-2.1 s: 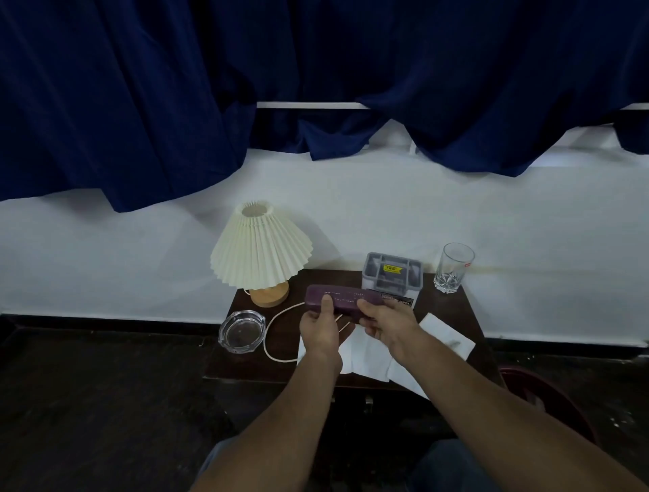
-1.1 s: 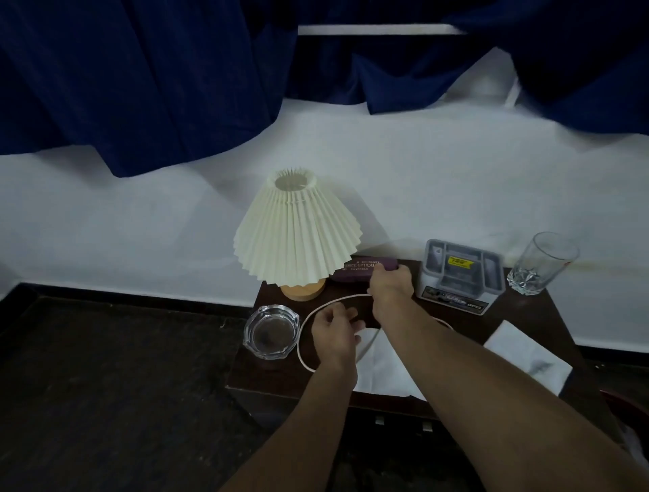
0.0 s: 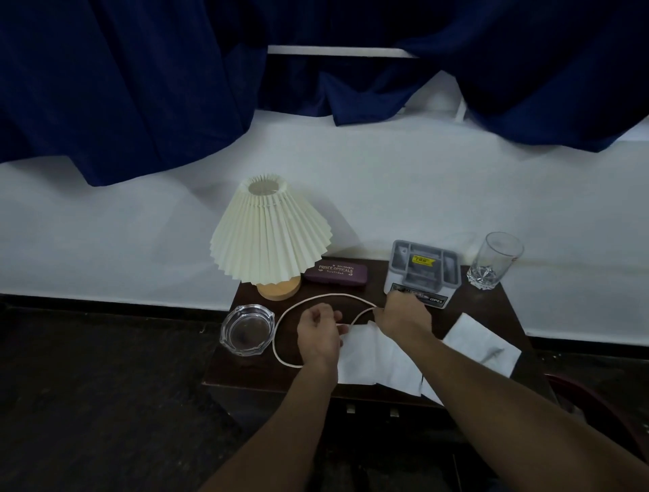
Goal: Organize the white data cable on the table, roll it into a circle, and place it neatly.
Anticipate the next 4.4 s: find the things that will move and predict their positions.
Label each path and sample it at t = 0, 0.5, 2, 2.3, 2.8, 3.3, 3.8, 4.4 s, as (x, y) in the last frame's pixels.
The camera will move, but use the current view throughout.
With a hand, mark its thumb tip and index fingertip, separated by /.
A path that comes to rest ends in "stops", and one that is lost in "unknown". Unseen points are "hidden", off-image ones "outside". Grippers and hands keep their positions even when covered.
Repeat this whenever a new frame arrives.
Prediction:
white data cable: (319, 309) (324, 303) hidden outside outside (647, 364) hidden hidden
left hand: (324, 305)/(328, 305) (324, 310)/(328, 310) (415, 212)/(417, 228) (364, 225)/(386, 233) (435, 205)/(361, 162) (362, 220)/(370, 242) (451, 234)/(439, 240) (415, 193)/(437, 220)
right hand: (381, 308)/(390, 306) (381, 316)/(382, 300) (447, 196)/(451, 211) (476, 224)/(458, 223) (453, 232)/(441, 228) (486, 208)/(471, 214) (458, 203)/(465, 205) (427, 227)/(427, 229)

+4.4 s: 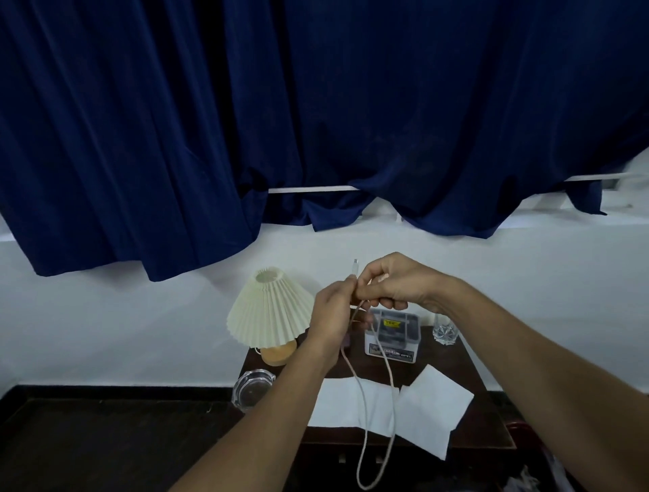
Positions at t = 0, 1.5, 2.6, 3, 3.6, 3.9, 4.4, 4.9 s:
white data cable: (373, 360) (356, 369) (381, 352) (389, 344) (388, 355) (400, 344) (332, 296) (312, 308)
left hand: (349, 278)/(367, 292) (357, 305)/(363, 303) (331, 292)/(345, 297) (316, 283)/(317, 282) (343, 258)/(353, 288) (348, 263)/(370, 265) (264, 236)/(281, 225) (298, 262)/(317, 262)
right hand: (358, 296)/(361, 297) (371, 371)/(386, 338) (340, 306)/(342, 308) (368, 333)/(386, 328) (356, 264)/(370, 270) (357, 267)/(364, 283) (377, 370)/(400, 385) (324, 333)/(347, 340)

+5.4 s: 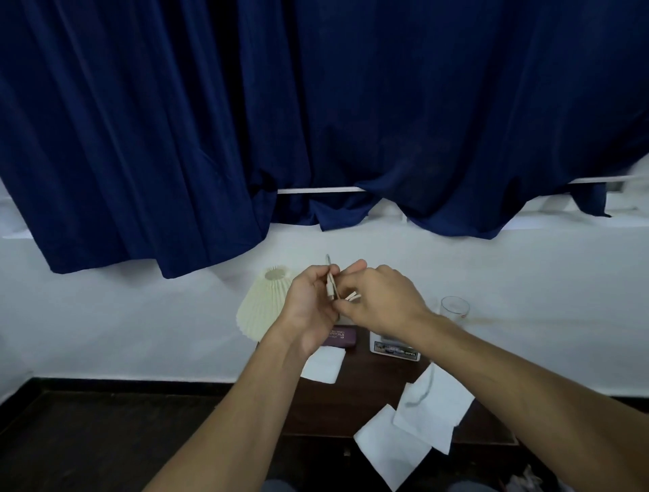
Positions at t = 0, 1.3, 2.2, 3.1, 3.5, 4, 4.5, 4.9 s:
white data cable: (337, 292) (327, 275) (342, 315) (344, 327) (340, 325) (338, 323) (335, 326) (333, 323)
left hand: (333, 270)/(339, 276) (303, 239)/(320, 241) (323, 294)/(333, 311) (326, 278)/(340, 301) (318, 300)/(328, 316) (322, 292)/(329, 309) (317, 296)/(316, 315) (313, 295)/(312, 312)
right hand: (333, 299)/(334, 294) (384, 323)/(390, 336) (323, 297)/(341, 290) (340, 279)/(332, 300) (354, 305)/(337, 309) (347, 326)/(330, 327) (330, 338)/(334, 308) (343, 322)/(341, 298)

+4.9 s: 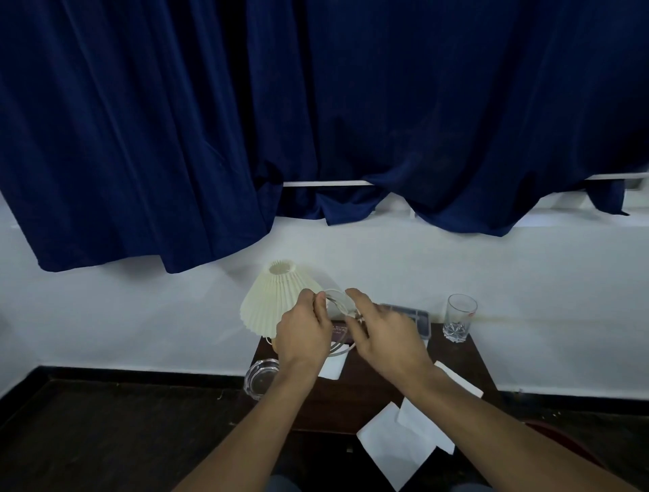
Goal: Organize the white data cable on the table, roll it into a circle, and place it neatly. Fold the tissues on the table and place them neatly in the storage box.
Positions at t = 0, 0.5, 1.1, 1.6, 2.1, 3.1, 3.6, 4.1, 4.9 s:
white data cable: (339, 320) (346, 328) (342, 330) (352, 368) (354, 374) (354, 354) stops
white tissue: (333, 364) (333, 364) (333, 364) (333, 364) (333, 364) (333, 364) (333, 364) (333, 364) (338, 384)
left hand: (319, 291)/(317, 307) (328, 296)/(335, 314) (323, 294)/(328, 300) (340, 334)/(337, 340) (339, 351)/(339, 349) (352, 360)/(340, 340) (355, 366)/(339, 346) (352, 370)/(333, 347) (338, 400)/(330, 378)
right hand: (349, 319)/(347, 294) (379, 302)/(373, 305) (357, 311)/(342, 308) (350, 345)/(357, 362) (361, 353)/(365, 370) (367, 340)/(375, 346) (360, 359)/(372, 352) (358, 377)/(370, 365) (338, 399)/(353, 389)

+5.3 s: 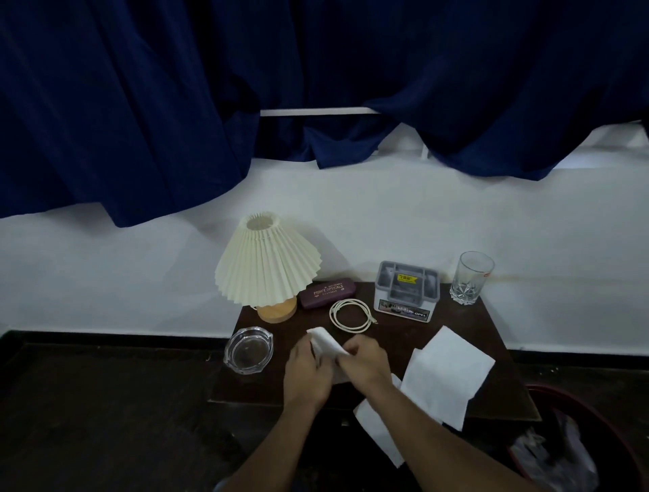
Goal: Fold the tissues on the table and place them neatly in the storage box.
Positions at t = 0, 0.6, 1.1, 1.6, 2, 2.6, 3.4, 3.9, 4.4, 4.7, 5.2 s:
white tissue: (328, 348) (359, 310) (380, 268) (392, 284) (380, 261) (392, 256) (372, 258) (372, 267) (389, 263) (387, 267) (394, 279)
clear storage box with grey tray: (407, 290) (407, 290) (407, 290) (407, 290) (407, 290) (407, 290) (407, 285) (410, 295) (415, 304) stops
left hand: (327, 355)/(312, 333) (340, 290)/(345, 283) (333, 244)/(306, 249) (373, 236)/(382, 257) (354, 244)/(369, 249) (372, 242)/(371, 262) (350, 250)/(348, 273) (353, 263)/(356, 281) (381, 262)/(378, 273) (386, 265)/(377, 278) (389, 281)/(378, 290)
right hand: (339, 358)/(339, 355) (361, 305)/(364, 298) (380, 247)/(379, 253) (363, 258)/(374, 271) (365, 258)/(394, 233) (399, 280)/(398, 279) (411, 308)/(412, 303) (411, 334)/(408, 324) (390, 280)/(391, 277) (394, 280)/(392, 281) (404, 288)/(398, 281)

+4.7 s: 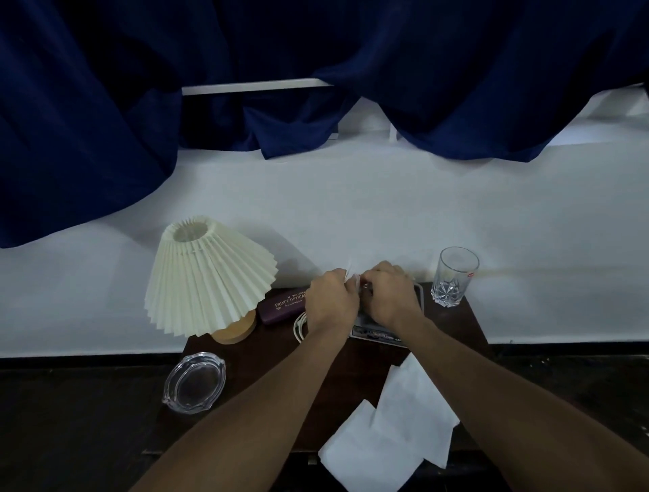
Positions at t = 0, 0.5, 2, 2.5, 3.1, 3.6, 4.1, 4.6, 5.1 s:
white tissue: (353, 276) (361, 289) (358, 295) (358, 295) hidden hidden hidden hidden hidden
white tissue: (366, 451) (366, 451) (362, 435) (344, 404) stops
white tissue: (411, 416) (411, 416) (404, 391) (397, 362) (383, 323) (353, 280) (369, 314) (380, 313) (396, 287)
left hand: (352, 272)/(343, 287) (357, 290)/(346, 300) (351, 386)/(359, 374) (393, 325)/(386, 334) (379, 299)/(340, 265) (347, 293)/(347, 271) (337, 301)/(345, 290) (340, 298)/(360, 297) (382, 291)/(373, 274)
right hand: (365, 287)/(364, 287) (376, 296)/(369, 288) (403, 381)/(416, 381) (380, 348)/(378, 330) (387, 282)/(384, 280) (382, 271)/(380, 269) (399, 292)/(373, 283) (416, 260)/(389, 292) (395, 267)/(397, 273)

